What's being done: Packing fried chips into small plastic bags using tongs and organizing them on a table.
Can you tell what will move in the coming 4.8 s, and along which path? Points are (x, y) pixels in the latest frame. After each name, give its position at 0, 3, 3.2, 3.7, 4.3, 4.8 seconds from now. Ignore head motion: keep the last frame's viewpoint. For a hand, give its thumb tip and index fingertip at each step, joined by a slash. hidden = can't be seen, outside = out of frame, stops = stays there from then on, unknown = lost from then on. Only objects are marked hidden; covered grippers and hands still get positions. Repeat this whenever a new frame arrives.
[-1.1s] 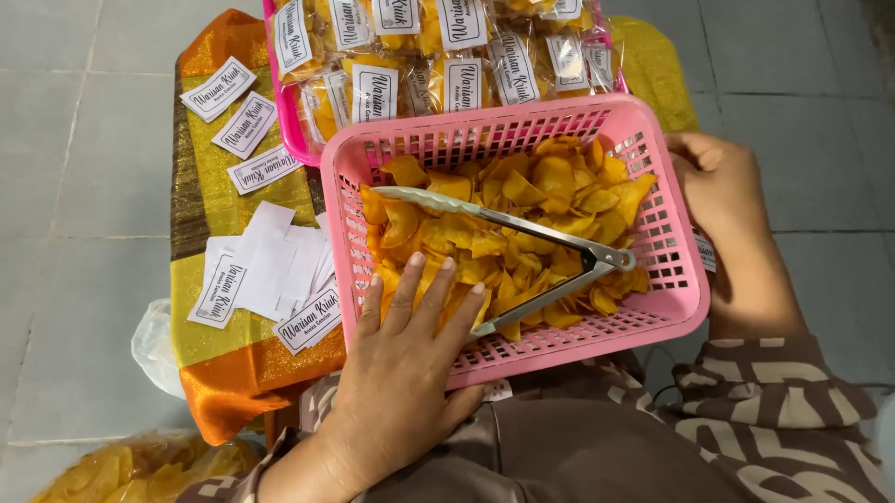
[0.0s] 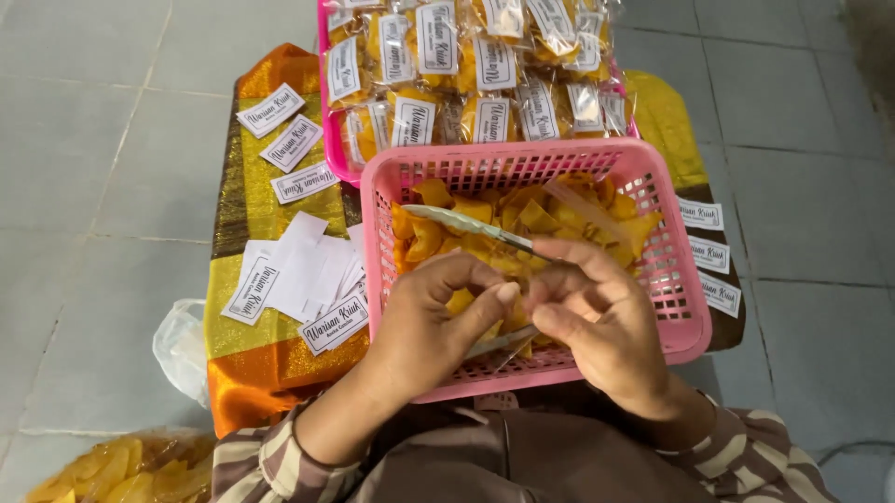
small clear plastic bag: (559, 258) (544, 287) (531, 288) (516, 298) (519, 307) (526, 308)
right hand: (543, 319)/(541, 245) (632, 298)/(655, 218) (566, 287)/(561, 222) (549, 284)/(538, 284) (544, 295)/(540, 291) (543, 297)/(537, 292)

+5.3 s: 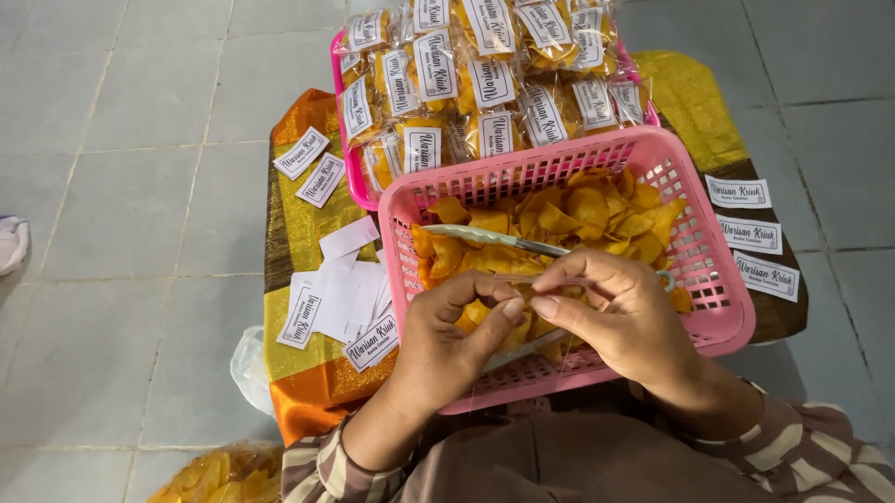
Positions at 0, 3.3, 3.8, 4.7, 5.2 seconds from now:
small clear plastic bag: (529, 314) (538, 296) (527, 286) (525, 302) (534, 295)
right hand: (544, 310)/(538, 296) (552, 291)/(546, 283) (541, 280)/(537, 274) (564, 280)/(559, 263) (567, 284)/(565, 274)

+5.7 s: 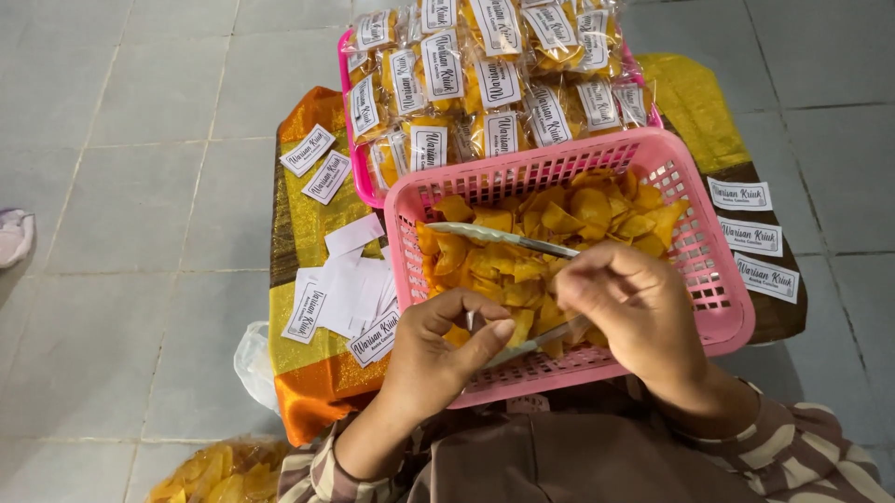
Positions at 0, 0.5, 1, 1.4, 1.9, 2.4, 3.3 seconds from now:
small clear plastic bag: (520, 307) (488, 288) (521, 272) (527, 272) (518, 229) (509, 261) (484, 277)
left hand: (504, 329)/(501, 322) (468, 337)/(453, 242) unknown
right hand: (565, 294)/(561, 281) (582, 282)/(589, 265) (585, 264)/(598, 250) (580, 274)/(587, 259) (603, 275)/(606, 241) (568, 293)/(565, 271) (559, 304)/(554, 287)

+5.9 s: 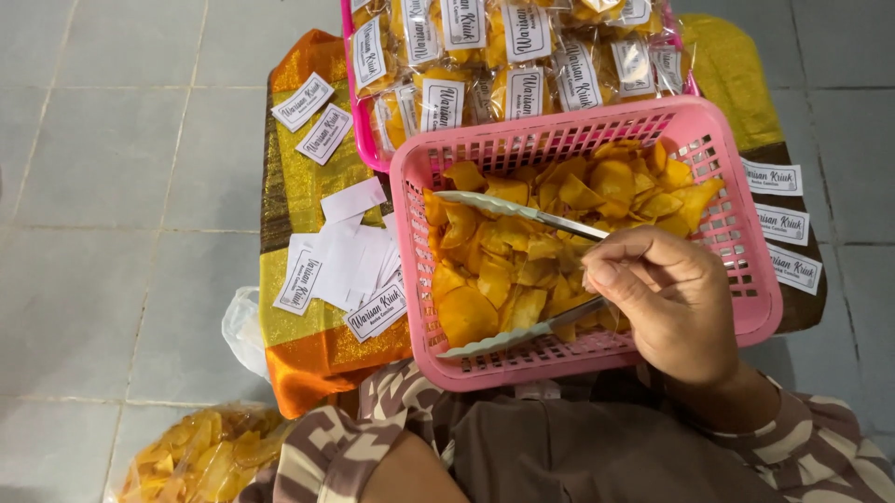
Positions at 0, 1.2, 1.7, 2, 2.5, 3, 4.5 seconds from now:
small clear plastic bag: (566, 277) (561, 278) (557, 284) (554, 282) (531, 262) (503, 258) (506, 255)
right hand: (597, 277)/(596, 263) (597, 271)/(607, 254) (594, 274)/(601, 258) (595, 274)/(601, 255) (597, 262)/(591, 244) (521, 221)/(518, 221) (527, 211)/(517, 217)

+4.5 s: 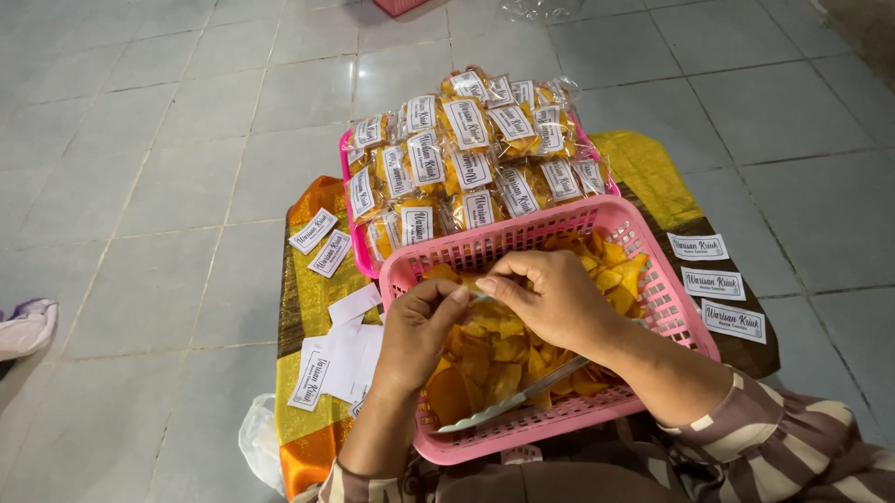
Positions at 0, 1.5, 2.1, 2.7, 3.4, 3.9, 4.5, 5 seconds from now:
small clear plastic bag: (478, 324) (473, 318) (474, 322) (471, 320) (474, 315) (503, 285) (516, 301) (519, 311)
left hand: (463, 291)/(472, 301) (456, 286)/(469, 285) (463, 290)/(465, 288) (453, 288)/(448, 282) (445, 282)/(436, 282) (449, 285)/(441, 279) (459, 290)/(465, 295) (469, 296)/(478, 315)
right hand: (488, 286)/(482, 292) (481, 286)/(475, 286) (480, 287)/(479, 291) (479, 290)/(476, 289) (475, 297)/(481, 301) (531, 247)/(531, 234) (578, 278)/(571, 265) (573, 277)/(578, 279)

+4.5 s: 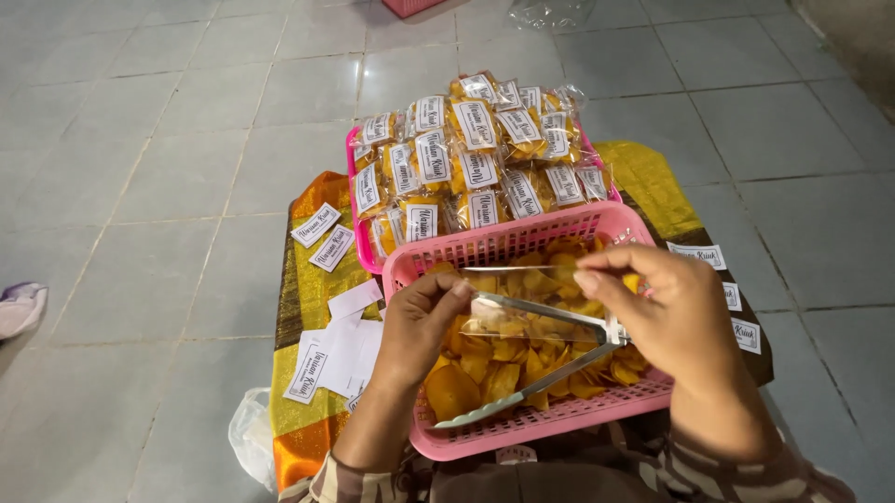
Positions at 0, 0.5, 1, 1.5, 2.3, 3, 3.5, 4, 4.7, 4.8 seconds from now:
small clear plastic bag: (520, 300) (522, 311) (524, 309) (528, 309) (522, 306) (537, 340) (534, 354) stops
left hand: (464, 288)/(469, 293) (473, 293)/(482, 313) (473, 293)/(474, 299) (472, 293)/(473, 305) (458, 283)/(459, 292) (514, 350)/(513, 325) (521, 351)/(515, 336) (516, 345)/(516, 340) (522, 357)/(521, 330) (521, 358)/(521, 340)
right hand: (584, 279)/(577, 267) (577, 279)/(582, 282) (577, 281)/(574, 278) (591, 275)/(586, 280) (582, 282)/(577, 276) (554, 304)/(555, 308) (547, 321)/(550, 325) (538, 333)/(544, 332) stops

